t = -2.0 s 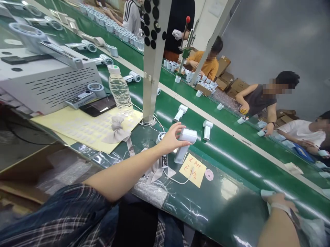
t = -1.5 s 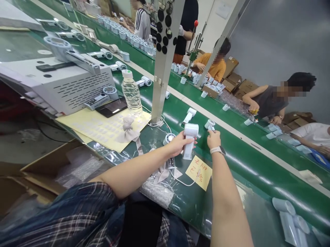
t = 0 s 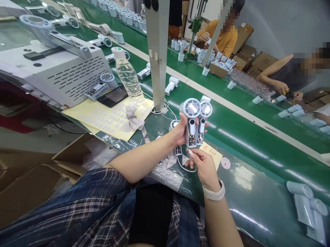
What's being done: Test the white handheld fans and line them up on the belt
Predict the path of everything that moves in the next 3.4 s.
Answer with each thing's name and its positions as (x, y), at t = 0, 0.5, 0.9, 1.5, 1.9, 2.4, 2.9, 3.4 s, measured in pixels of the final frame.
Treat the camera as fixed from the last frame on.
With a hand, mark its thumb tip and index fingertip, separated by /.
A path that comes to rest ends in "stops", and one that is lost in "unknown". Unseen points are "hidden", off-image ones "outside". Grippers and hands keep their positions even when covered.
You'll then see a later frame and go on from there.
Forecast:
white handheld fan: (191, 120) (194, 124) (190, 121) (190, 122) (187, 115) (205, 148) (204, 148) hidden
white handheld fan: (203, 119) (209, 119) (209, 120) (205, 122) (193, 115) (224, 155) (229, 154) (211, 121)
white charging cable: (186, 169) (184, 169) (186, 167) (186, 169) (194, 169) stops
small white wiping cloth: (171, 161) (171, 161) (171, 161) (171, 161) (171, 161) (222, 159) (215, 157) (190, 154)
left hand: (182, 113)/(197, 125) (187, 121)/(198, 130) (179, 112)/(194, 126) (177, 115)/(194, 125) (177, 104)/(191, 120) (198, 136)/(204, 157) (198, 139)/(203, 157) unknown
right hand: (189, 152)/(187, 152) (198, 147)/(194, 155) (199, 146)/(196, 154) (200, 150)/(196, 157) (169, 162)/(168, 159) (230, 145)/(232, 139) (228, 142)/(219, 136) (206, 135)/(203, 125)

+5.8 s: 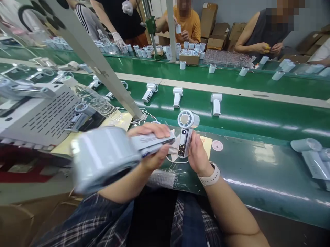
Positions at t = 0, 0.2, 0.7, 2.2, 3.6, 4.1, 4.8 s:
white handheld fan: (121, 152) (66, 183) (168, 121) (168, 121) (169, 127) (167, 129) (175, 128)
white handheld fan: (186, 130) (188, 131) (197, 126) (186, 126) (189, 130) (185, 134) (192, 131)
left hand: (167, 147)/(146, 135) (146, 165)/(111, 149) (177, 131)/(176, 123) (175, 131)/(177, 125) (169, 126)/(180, 127) (174, 136)/(182, 131) (173, 133)/(177, 126)
right hand: (197, 133)/(182, 128) (196, 132)/(185, 128) (196, 136)/(196, 133) (194, 136)/(192, 129) (192, 138)/(195, 134) (197, 134)/(188, 136) (207, 131)/(203, 125)

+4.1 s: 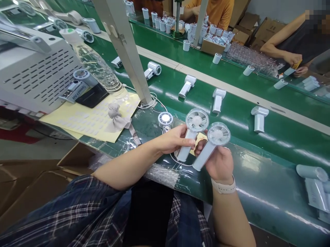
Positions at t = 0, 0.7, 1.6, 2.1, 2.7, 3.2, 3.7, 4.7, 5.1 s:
white handheld fan: (192, 132) (199, 132) (202, 134) (183, 150) (196, 158) (276, 164) (294, 175) stops
white handheld fan: (212, 143) (220, 141) (225, 141) (225, 178) (249, 169) (297, 171) (312, 183) stops
white handheld fan: (259, 118) (259, 118) (259, 118) (259, 118) (259, 118) (259, 118) (304, 129) (183, 122) (178, 114)
white handheld fan: (218, 99) (218, 99) (218, 99) (218, 99) (218, 99) (218, 99) (218, 99) (193, 116) (187, 113)
white handheld fan: (166, 123) (166, 123) (166, 123) (166, 123) (165, 124) (165, 125) (154, 122) stops
white charging cable: (183, 163) (183, 163) (183, 163) (183, 163) (183, 163) (183, 163) (183, 163) (183, 163) (176, 170)
left hand: (197, 142)/(202, 135) (195, 136)/(193, 125) (199, 144)/(199, 130) (195, 151)/(194, 124) (200, 172)/(191, 128) (176, 152)/(177, 149) (185, 136)/(188, 135) (174, 116)/(192, 126) (161, 107)/(187, 117)
right hand: (218, 142)/(205, 140) (229, 140)/(224, 132) (215, 147)/(219, 137) (211, 163)/(231, 142) (240, 186)/(244, 146) (275, 171)/(292, 159) (267, 122)/(273, 122) (198, 145)/(200, 148) (180, 153)/(183, 149)

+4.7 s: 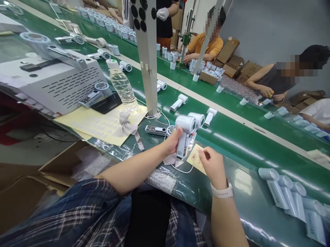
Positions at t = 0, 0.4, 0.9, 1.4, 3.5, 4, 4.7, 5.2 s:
white handheld fan: (184, 133) (179, 126) (178, 128) (176, 128) (190, 133) (194, 134) (191, 133) (191, 132)
white handheld fan: (194, 128) (191, 125) (190, 126) (188, 126) hidden (215, 145) stops
white charging cable: (185, 172) (174, 175) (173, 170) (177, 173) (189, 162) stops
left hand: (179, 127)/(191, 136) (171, 119)/(187, 129) (167, 122)/(183, 133) (164, 119)/(180, 132) (191, 133)/(195, 141) (196, 149)/(194, 140) (194, 142)/(191, 136) (195, 141)/(191, 136)
right hand: (194, 154)/(195, 157) (179, 159)/(181, 157) (183, 153)/(180, 161) (185, 153)/(180, 160) unknown

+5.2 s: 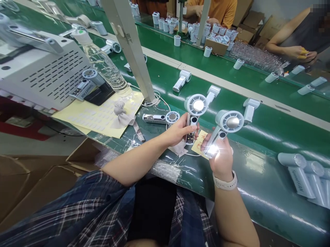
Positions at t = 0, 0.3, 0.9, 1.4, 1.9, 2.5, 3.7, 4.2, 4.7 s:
white handheld fan: (194, 117) (193, 116) (197, 124) (196, 126) (200, 126) (203, 129) (196, 138) (177, 123) (214, 148)
white handheld fan: (224, 131) (224, 131) (215, 132) (218, 136) (222, 137) (218, 136) (217, 149) (282, 187) (234, 161)
left hand: (199, 127)/(195, 121) (198, 126)/(194, 120) (193, 120)/(193, 121) (200, 139)/(201, 127) (198, 130)/(202, 124) (199, 130)/(194, 126) (196, 153)/(197, 124) (180, 120)/(172, 100) (215, 162)/(217, 134)
right hand: (217, 135)/(212, 136) (220, 136)/(215, 132) (223, 137)/(210, 135) (224, 136)/(212, 133) (229, 139)/(219, 134) (222, 134)/(221, 128) (210, 160)/(232, 141) (258, 193)/(279, 164) (212, 160)/(238, 133)

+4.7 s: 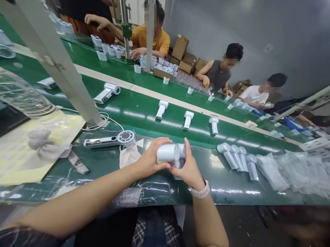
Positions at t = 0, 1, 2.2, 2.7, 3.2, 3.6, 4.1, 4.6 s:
white handheld fan: (168, 153) hidden (210, 152) stops
white handheld fan: (179, 156) (222, 153) stops
white handheld fan: (214, 125) (203, 121) (131, 128) (124, 128) (120, 129) (117, 126) (117, 130) (108, 129)
white handheld fan: (188, 119) (188, 119) (147, 125) (143, 124) (141, 123) (137, 122) stops
white handheld fan: (162, 110) (162, 110) (162, 110) (162, 110) (162, 110) (162, 110) (162, 110) (183, 113)
white charging cable: hidden hidden (136, 182) (129, 173) (125, 175) (129, 175) (129, 172) (125, 178)
left hand: (170, 164)/(169, 141) (165, 154)/(166, 151) (120, 121)/(144, 129) (112, 122)/(140, 130) (109, 130)/(141, 134) (104, 119)/(136, 130) (103, 132)/(139, 136) (93, 125)/(135, 136)
right hand: (169, 164)/(186, 137) (194, 122)/(197, 121) (145, 160)/(146, 158) (143, 154)/(147, 160) (145, 153)/(148, 162) (147, 153)/(146, 161) (149, 149)/(149, 160) (178, 123)/(178, 123)

